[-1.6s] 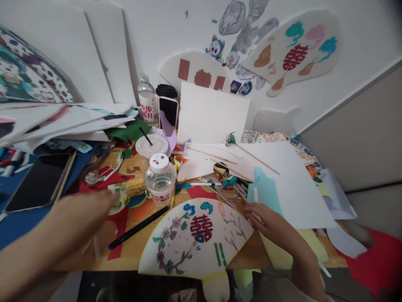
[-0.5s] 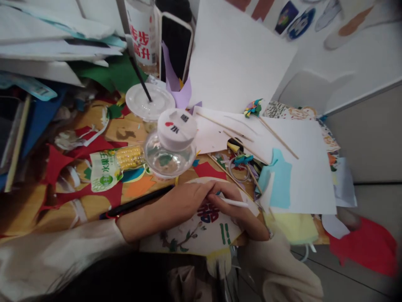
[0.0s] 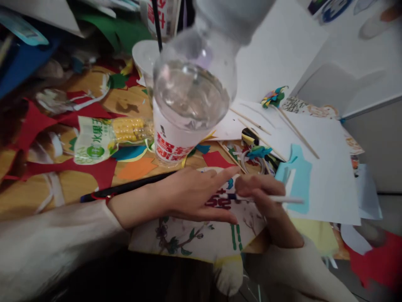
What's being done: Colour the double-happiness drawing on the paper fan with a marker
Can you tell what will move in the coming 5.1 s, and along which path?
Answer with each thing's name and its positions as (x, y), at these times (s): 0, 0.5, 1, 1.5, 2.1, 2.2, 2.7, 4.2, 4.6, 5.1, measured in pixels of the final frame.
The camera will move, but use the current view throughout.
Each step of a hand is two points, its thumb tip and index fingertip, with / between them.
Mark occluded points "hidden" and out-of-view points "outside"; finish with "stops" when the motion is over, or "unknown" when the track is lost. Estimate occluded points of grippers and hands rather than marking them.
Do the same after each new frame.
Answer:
white marker pen: (270, 199) (251, 199) (249, 200) (247, 199) (251, 207) (251, 207) (251, 208) (252, 203) (253, 202) (253, 199)
left hand: (231, 213)/(236, 172) (206, 175)/(212, 168) (204, 178)/(211, 169) (203, 179)/(212, 170) (206, 175)/(221, 162) stops
right hand: (247, 194)/(244, 201) (226, 210)/(242, 211) (225, 209)/(242, 211) (227, 212)/(233, 208) (219, 214)/(239, 217) (220, 214)/(239, 217) (219, 215)/(238, 217) (220, 210)/(236, 214) (220, 210)/(237, 213) (220, 208)/(239, 212)

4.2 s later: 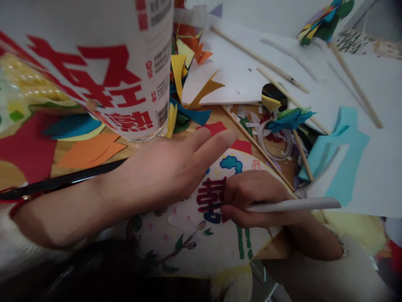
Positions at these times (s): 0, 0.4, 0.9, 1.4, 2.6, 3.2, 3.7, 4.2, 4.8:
white marker pen: (281, 206) (283, 203) (284, 199) (283, 199) (283, 201) (284, 191) (280, 194) stops
left hand: (202, 161)/(227, 139) (203, 159)/(225, 140) (205, 161)/(227, 138) (204, 160)/(227, 139) (203, 161)/(226, 140) (196, 164)/(217, 147) (188, 166)/(204, 161) (188, 167)/(200, 163) (187, 167)/(201, 163)
right hand: (224, 211)/(250, 218) (224, 211)/(251, 216) (224, 207)/(254, 215) (224, 207)/(255, 212) (225, 208)/(255, 214) (235, 198)/(262, 203) (232, 196)/(259, 204) stops

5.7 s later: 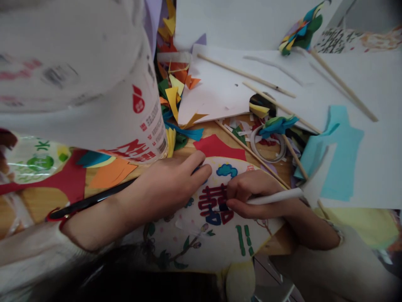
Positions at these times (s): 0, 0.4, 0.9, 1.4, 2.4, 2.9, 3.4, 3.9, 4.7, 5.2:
white marker pen: (267, 199) (269, 197) (270, 195) (271, 193) (261, 207) (256, 209) (258, 210) (259, 209) stops
right hand: (228, 204)/(248, 210) (230, 201)/(254, 205) (230, 199)/(254, 204) (230, 197)/(255, 202) (222, 212)/(246, 219) (221, 212)/(243, 221) (221, 213)/(242, 221) (221, 212)/(243, 219) (222, 209)/(246, 217) (223, 208)/(246, 217)

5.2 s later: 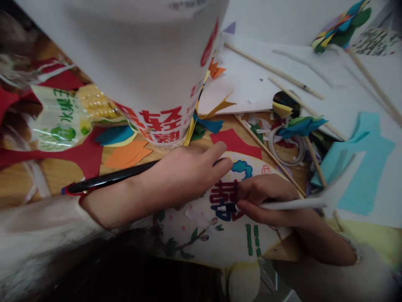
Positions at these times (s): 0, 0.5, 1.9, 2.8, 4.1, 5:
white marker pen: (281, 206) (279, 202) (285, 200) (287, 199) (282, 205) (286, 203)
right hand: (237, 202)/(262, 214) (238, 200)/(262, 212) (241, 196)/(267, 209) (242, 195)/(268, 209) (238, 204)/(264, 215) (243, 200)/(270, 213)

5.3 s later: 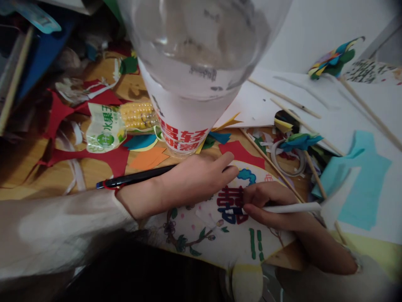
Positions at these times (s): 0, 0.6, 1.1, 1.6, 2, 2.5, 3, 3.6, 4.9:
white marker pen: (283, 209) (286, 209) (286, 209) (299, 207) (291, 210) (288, 211) (284, 213) (286, 211) (286, 209)
right hand: (245, 206)/(266, 216) (247, 207)/(270, 217) (248, 208)/(272, 218) (250, 214)/(253, 216) (240, 206)/(262, 216) (238, 208)/(261, 217) (237, 210)/(255, 218) (239, 205)/(257, 217) (242, 204)/(263, 217)

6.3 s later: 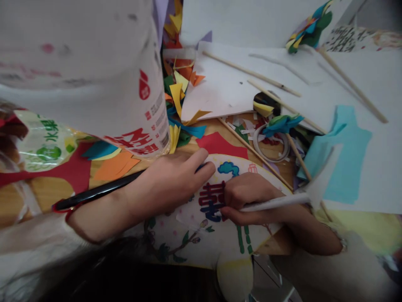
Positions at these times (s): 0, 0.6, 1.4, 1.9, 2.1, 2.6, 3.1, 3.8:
right hand: (222, 208)/(246, 215) (225, 201)/(248, 210) (225, 200)/(248, 210) (222, 201)/(245, 211) (222, 201)/(245, 211) (225, 204)/(252, 212) (226, 206)/(250, 214) (224, 208)/(247, 216)

